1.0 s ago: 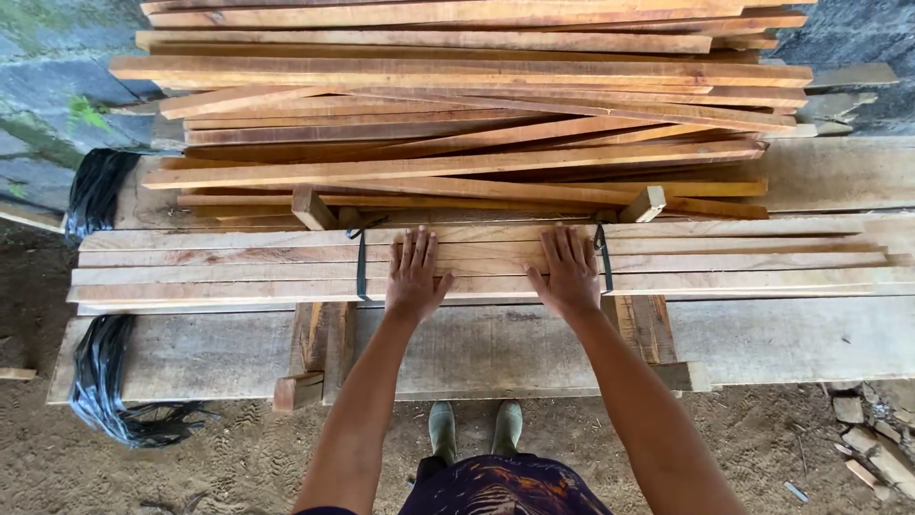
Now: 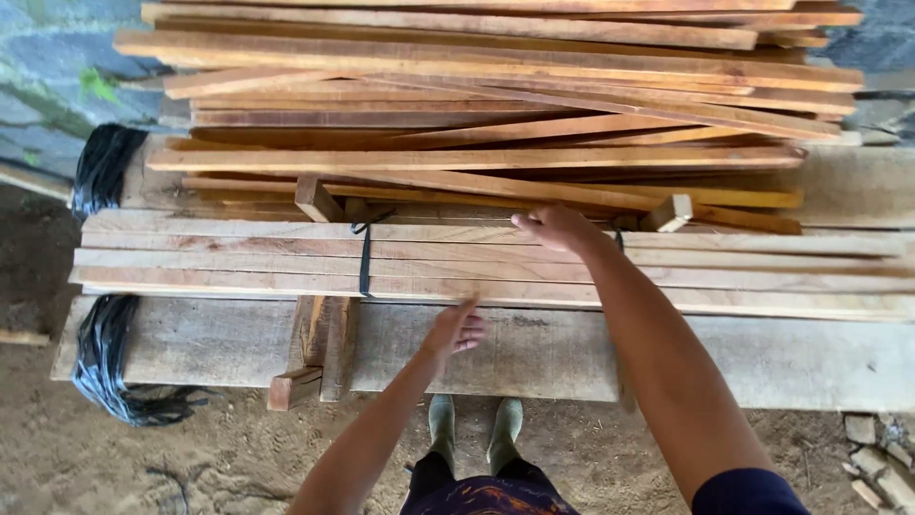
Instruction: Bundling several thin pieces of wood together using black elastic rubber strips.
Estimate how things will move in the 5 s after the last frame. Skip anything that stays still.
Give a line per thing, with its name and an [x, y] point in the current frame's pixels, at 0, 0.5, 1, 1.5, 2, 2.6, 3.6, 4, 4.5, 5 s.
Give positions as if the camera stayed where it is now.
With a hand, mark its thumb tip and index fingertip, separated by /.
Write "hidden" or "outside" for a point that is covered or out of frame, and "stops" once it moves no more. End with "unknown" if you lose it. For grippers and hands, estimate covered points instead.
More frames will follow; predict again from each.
tied bundle of pale wooden slats: [493, 266] [491, 261] [517, 272] [643, 183] [903, 318] outside outside outside outside outside
left hand: [479, 295]/[477, 310] [422, 262]/[419, 276] [440, 264]/[436, 268] [525, 161]/[484, 128] [842, 246]/[744, 188] outside/[901, 251] outside outside outside outside
right hand: [516, 222]/[530, 230] [506, 212]/[540, 239] [543, 248]/[591, 262] [763, 208]/[877, 245] outside outside outside outside outside outside

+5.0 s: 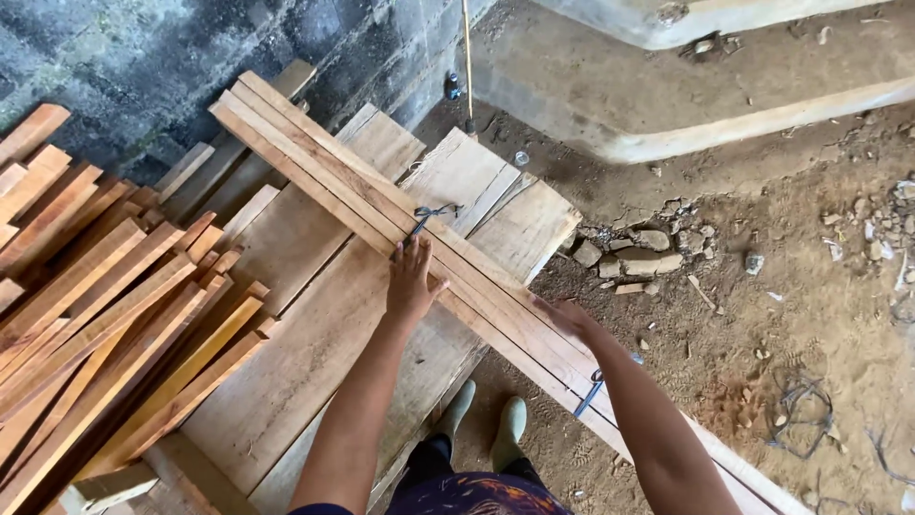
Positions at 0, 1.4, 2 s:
left hand: [448, 280]/[429, 241] [453, 287]/[423, 242] [428, 309]/[428, 283]
right hand: [531, 297]/[553, 328] [449, 325]/[464, 264] [440, 315]/[452, 283]

